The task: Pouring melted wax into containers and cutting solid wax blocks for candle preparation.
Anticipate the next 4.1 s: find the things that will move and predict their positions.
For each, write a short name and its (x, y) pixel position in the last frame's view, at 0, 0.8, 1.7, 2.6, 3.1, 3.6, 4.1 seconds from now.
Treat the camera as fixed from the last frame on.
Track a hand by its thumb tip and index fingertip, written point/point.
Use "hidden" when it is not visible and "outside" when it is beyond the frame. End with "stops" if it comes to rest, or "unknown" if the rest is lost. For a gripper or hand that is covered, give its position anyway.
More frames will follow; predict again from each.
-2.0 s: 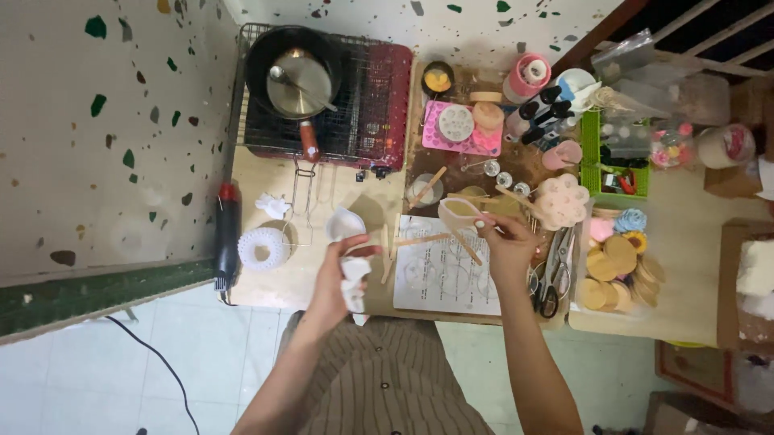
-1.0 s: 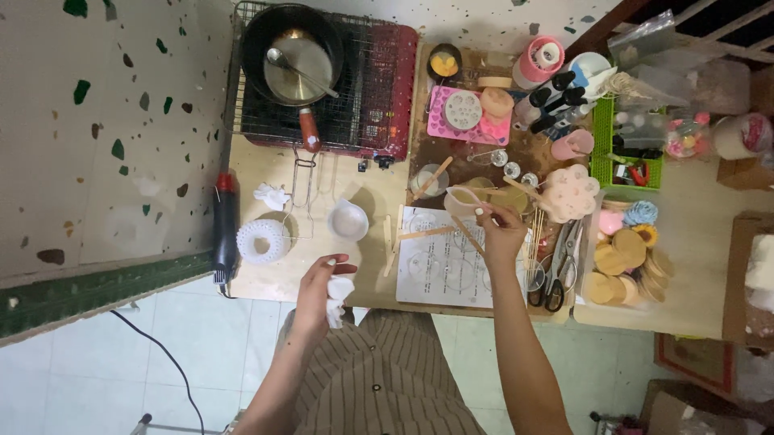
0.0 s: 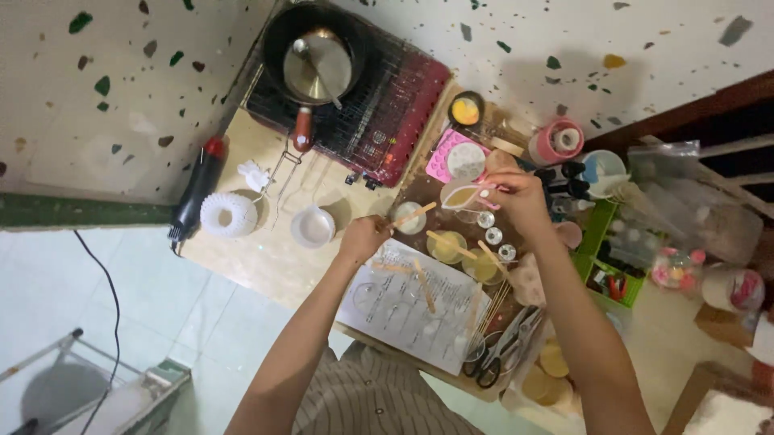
translucent pink pouring cup: (462, 197) (446, 199) (448, 193) (451, 196) (448, 199) (447, 202) (443, 203)
left hand: (389, 230)/(384, 227) (392, 226)/(388, 224) (361, 224)/(362, 221) (359, 230)/(359, 226) stops
right hand: (485, 193)/(485, 184) (465, 195)/(462, 185) (464, 191)/(460, 184) (465, 192)/(459, 182) (461, 194)/(454, 188) (459, 198)/(452, 192) (457, 203)/(449, 197)

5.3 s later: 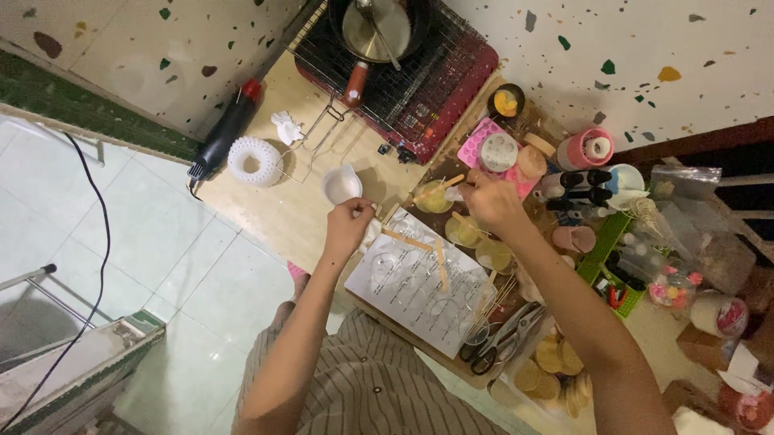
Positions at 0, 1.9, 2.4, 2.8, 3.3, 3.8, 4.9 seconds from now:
translucent pink pouring cup: (456, 193) hidden outside (610, 374) (552, 256) (525, 226) (508, 209)
crumpled white tissue: (371, 231) (271, 230) (284, 228) hidden hidden hidden hidden
left hand: (370, 207)/(370, 204) (279, 201)/(296, 206) (292, 205)/(307, 206) (415, 150)/(418, 143) (448, 155)/(461, 137) (445, 161)/(463, 144) (446, 164)/(452, 149)

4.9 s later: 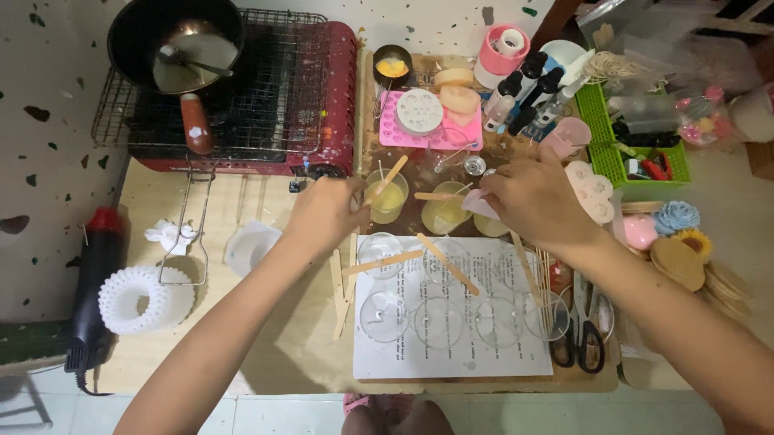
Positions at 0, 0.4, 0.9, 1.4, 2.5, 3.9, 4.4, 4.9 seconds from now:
translucent pink pouring cup: (480, 203) (476, 202) (470, 203) (469, 204) outside (509, 184) (522, 186) (511, 172)
crumpled white tissue: hidden hidden hidden hidden outside (22, 311) (19, 278) (172, 325)
left hand: (369, 212)/(363, 191) (369, 215)/(362, 193) (368, 214)/(358, 197) (372, 214)/(363, 187) outside (12, 308)/(38, 319) (22, 276)/(43, 267) (196, 367)/(187, 280)
right hand: (486, 199)/(489, 194) (484, 198)/(488, 198) (476, 201)/(481, 198) (485, 198)/(476, 196) outside (527, 184)/(529, 185) (526, 191)/(537, 185) (159, 375)/(146, 304)

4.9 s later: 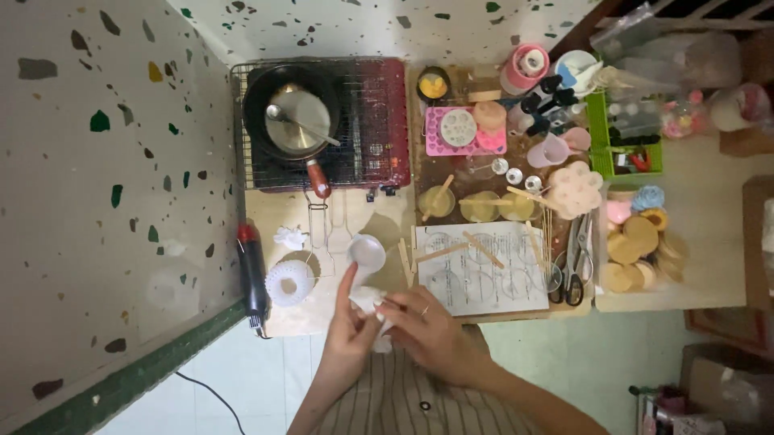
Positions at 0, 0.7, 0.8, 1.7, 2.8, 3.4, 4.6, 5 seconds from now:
crumpled white tissue: (371, 307) (405, 342) (403, 349) (347, 301) (360, 297) (356, 300) (346, 305) (334, 315)
wooden wick-holder stick: (485, 202) (485, 202) (485, 202) (485, 202) (485, 202) (496, 197) stops
left hand: (376, 322)/(352, 271) (395, 329)/(416, 294) (401, 322)/(419, 284) (349, 290)/(351, 277) (366, 289)/(368, 277) (362, 291)/(363, 279) (350, 298)/(350, 286) (335, 307)/(335, 295)
right hand: (389, 338)/(384, 310) (409, 346)/(406, 335) (411, 352)/(407, 334) (544, 230)/(547, 222) (547, 202)/(548, 196) (504, 206)/(504, 196) (468, 198)/(468, 189) (456, 195)/(449, 186)

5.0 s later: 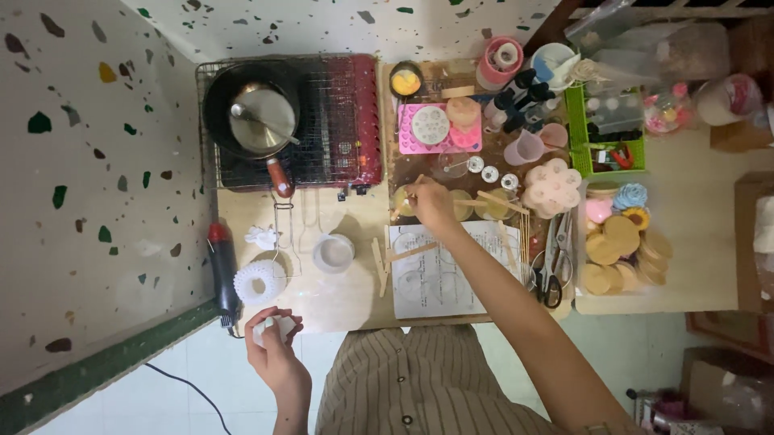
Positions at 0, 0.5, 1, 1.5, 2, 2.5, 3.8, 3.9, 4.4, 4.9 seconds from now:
crumpled white tissue: (275, 329) (272, 331) (364, 308) (401, 319) (439, 330) (244, 247) (239, 237) stops
wooden wick-holder stick: (405, 202) (402, 203) (405, 185) stops
metal spoon: (262, 123) (262, 123) (262, 123) (262, 123) (262, 123) (262, 123) (239, 103) (239, 101) (336, 263) (328, 257)
left hand: (270, 323)/(272, 310) (269, 326)/(271, 312) (342, 305)/(364, 287) (410, 347)/(432, 291) (443, 352)/(438, 315) (232, 270)/(226, 261) (190, 371)/(182, 362) (185, 367)/(177, 356) (219, 312)/(215, 300) (306, 279)/(294, 253)
right hand: (412, 199)/(404, 190) (412, 197)/(405, 190) (396, 315)/(389, 294) (434, 326)/(439, 279) (452, 317)/(441, 287) (423, 413)/(421, 403) (276, 118)/(275, 126) (284, 119)/(287, 129) (367, 279)/(367, 284) (337, 311)/(344, 276)

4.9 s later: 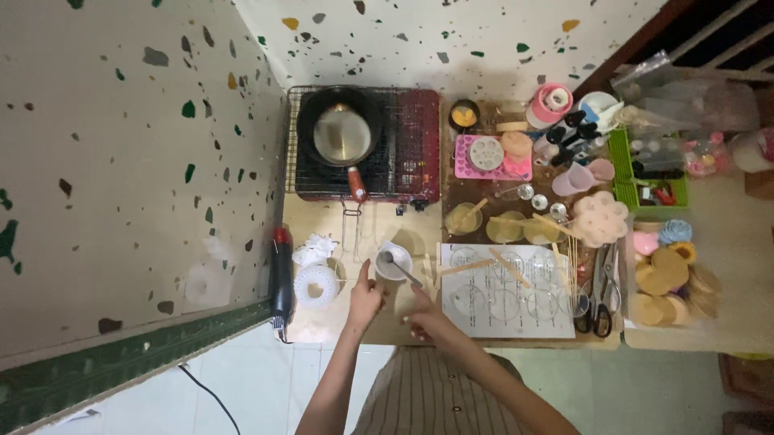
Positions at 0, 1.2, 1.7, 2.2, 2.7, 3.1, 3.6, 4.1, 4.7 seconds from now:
large cream wax block: outside outside outside outside outside outside outside (766, 243) (762, 242)
left hand: (381, 285)/(370, 260) (373, 284)/(367, 261) (471, 341)/(481, 317) (595, 343)/(622, 349) (670, 322)/(669, 322) (742, 279)/(738, 287) (754, 302)/(740, 300) (751, 280)/(740, 278) (742, 298)/(730, 300)
right hand: (408, 319)/(412, 288) (399, 315)/(409, 279) (461, 315)/(426, 309) (616, 427)/(612, 385) outside outside outside outside outside

